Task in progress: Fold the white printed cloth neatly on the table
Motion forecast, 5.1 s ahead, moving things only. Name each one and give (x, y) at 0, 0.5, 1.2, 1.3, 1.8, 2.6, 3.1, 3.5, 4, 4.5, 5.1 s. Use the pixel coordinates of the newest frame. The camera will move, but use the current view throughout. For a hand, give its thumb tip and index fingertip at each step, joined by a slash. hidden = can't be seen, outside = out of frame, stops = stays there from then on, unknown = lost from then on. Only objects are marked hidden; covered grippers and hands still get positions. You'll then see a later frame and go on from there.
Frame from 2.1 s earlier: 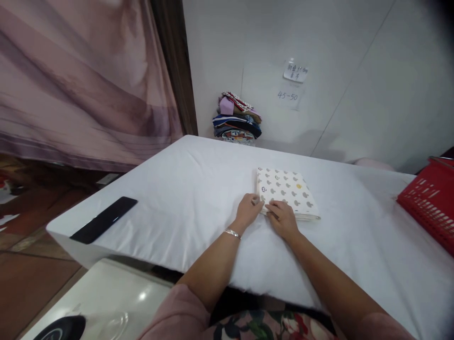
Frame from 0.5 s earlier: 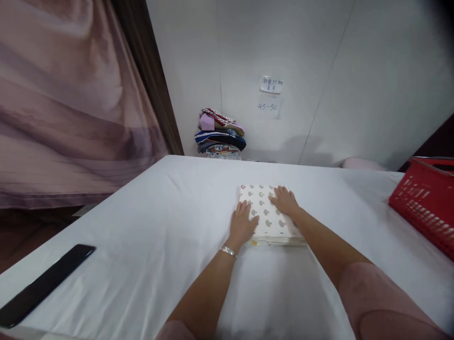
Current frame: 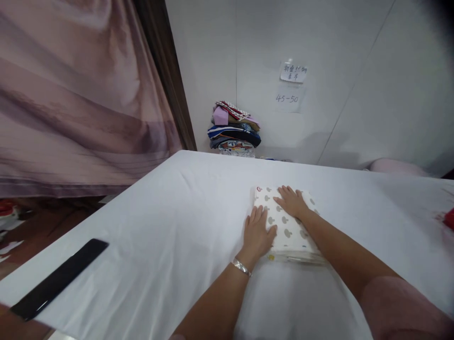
folded white printed cloth: (287, 223) (288, 220) (290, 222) (291, 222) (297, 221) (302, 226) (310, 224) (309, 222) (308, 225) stops
left hand: (274, 227)/(268, 209) (274, 227)/(268, 210) (275, 227)/(269, 210) (275, 227)/(268, 210) (283, 229)/(276, 212) (277, 232)/(279, 227) (273, 229)/(279, 225) (272, 230)/(280, 222) (274, 229)/(282, 218) (276, 229)/(285, 220) (271, 219)/(275, 218)
right hand: (276, 197)/(279, 189) (258, 197)/(256, 189) (291, 206)/(291, 196) (304, 211)/(307, 201) (325, 224)/(331, 215) (322, 216)/(321, 204) (281, 234)/(280, 214) (288, 235)/(281, 216) (296, 229)/(285, 209) (291, 226)/(283, 209) (295, 223)/(284, 206)

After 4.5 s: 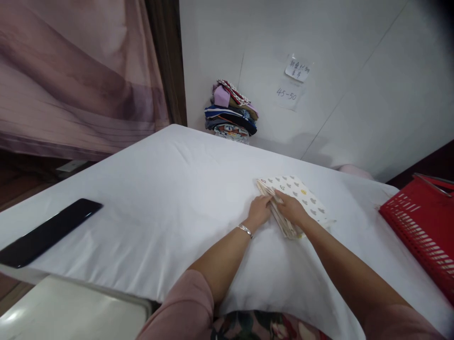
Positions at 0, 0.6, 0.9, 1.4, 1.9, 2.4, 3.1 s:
left hand: (267, 205)/(275, 199) (264, 198)/(266, 198) (265, 191)/(263, 193) (267, 190)/(264, 191) (269, 193)/(264, 192) (271, 200)/(267, 198) (280, 207)/(275, 207)
right hand: (280, 204)/(274, 190) (284, 202)/(276, 188) (283, 201)/(275, 188) (283, 202)/(276, 190) (282, 194)/(278, 190) (295, 192)/(298, 187) (294, 191)/(297, 187)

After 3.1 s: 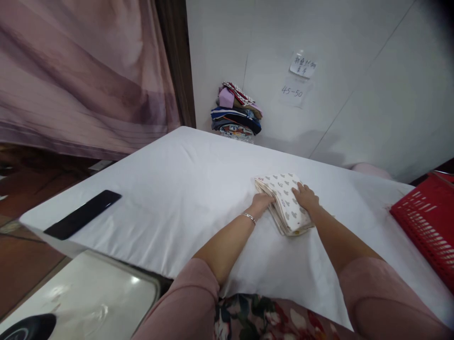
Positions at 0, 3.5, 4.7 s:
left hand: (276, 202)/(271, 202) (264, 189)/(259, 189) unknown
right hand: (293, 188)/(297, 184) (301, 195)/(307, 192) (296, 192)/(299, 186)

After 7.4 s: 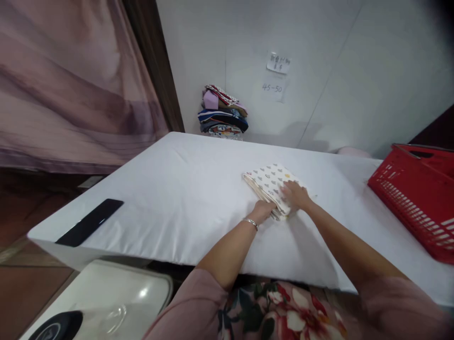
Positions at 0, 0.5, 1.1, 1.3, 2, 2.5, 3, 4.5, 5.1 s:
folded white printed cloth: (275, 188) (279, 189) (281, 186) (284, 186) (280, 186) (281, 188) (281, 187) (283, 207) (282, 207)
left hand: (278, 206)/(274, 209) (275, 207)/(272, 211) (258, 187)/(257, 189) (259, 179)/(257, 172) (258, 180)/(255, 173) (261, 180)/(258, 173) (275, 203)/(275, 196) (277, 205)/(268, 194) (271, 196)/(263, 185)
right hand: (281, 189)/(281, 184) (268, 198)/(264, 193) (270, 204)/(265, 196) (269, 204)/(264, 195) (272, 221)/(270, 203) (273, 221)/(271, 203) (297, 207)/(291, 202) (289, 204)/(291, 194) (288, 193)/(290, 185)

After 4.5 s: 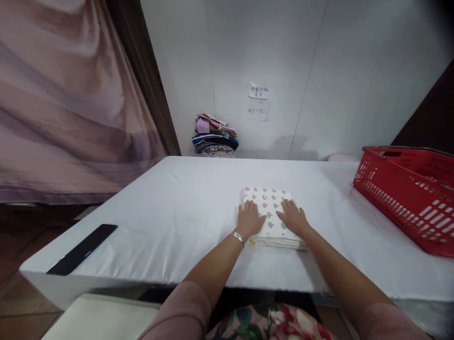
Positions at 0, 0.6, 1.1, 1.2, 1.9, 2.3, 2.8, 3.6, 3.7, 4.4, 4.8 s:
folded white printed cloth: (272, 216) (272, 217) (272, 218) (272, 218) (273, 216) (270, 215) (261, 214) stops
left hand: (265, 215)/(258, 205) (260, 206)/(253, 197) (260, 206)/(253, 197) (260, 207)/(253, 197) (251, 205)/(242, 200) (249, 205)/(241, 199) (232, 208)/(232, 207) (239, 218)/(243, 213) (240, 222)/(243, 217) (241, 227)/(244, 225) (241, 223)/(242, 226)
right hand: (278, 213)/(280, 204) (276, 202)/(278, 194) (276, 201)/(277, 195) (278, 203)/(279, 196) (295, 221)/(305, 213) (290, 226)/(301, 218) (285, 235)/(292, 222) (255, 243)/(251, 228) (256, 239)/(252, 229) (256, 230)/(256, 234) (254, 236)/(256, 233)

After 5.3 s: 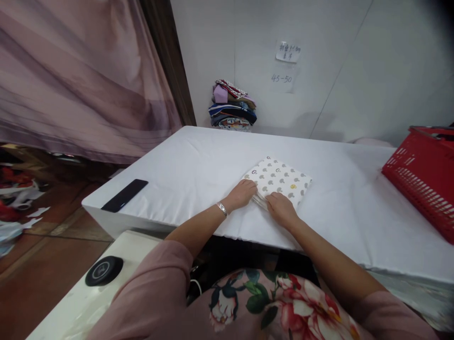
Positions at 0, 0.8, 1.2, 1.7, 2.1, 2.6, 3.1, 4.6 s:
left hand: (253, 192)/(256, 194) (256, 191)/(261, 191) (264, 190)/(265, 183) (264, 190)/(266, 183) (257, 189)/(242, 177) (254, 179)/(243, 166) (251, 177)/(250, 174) (261, 175)/(257, 170)
right hand: (269, 202)/(267, 203) (267, 206)/(261, 201) (268, 210)/(261, 203) (270, 195)/(268, 190) (291, 175)/(295, 167) (301, 189)/(305, 186) (295, 179)/(301, 174) (252, 211)/(251, 194)

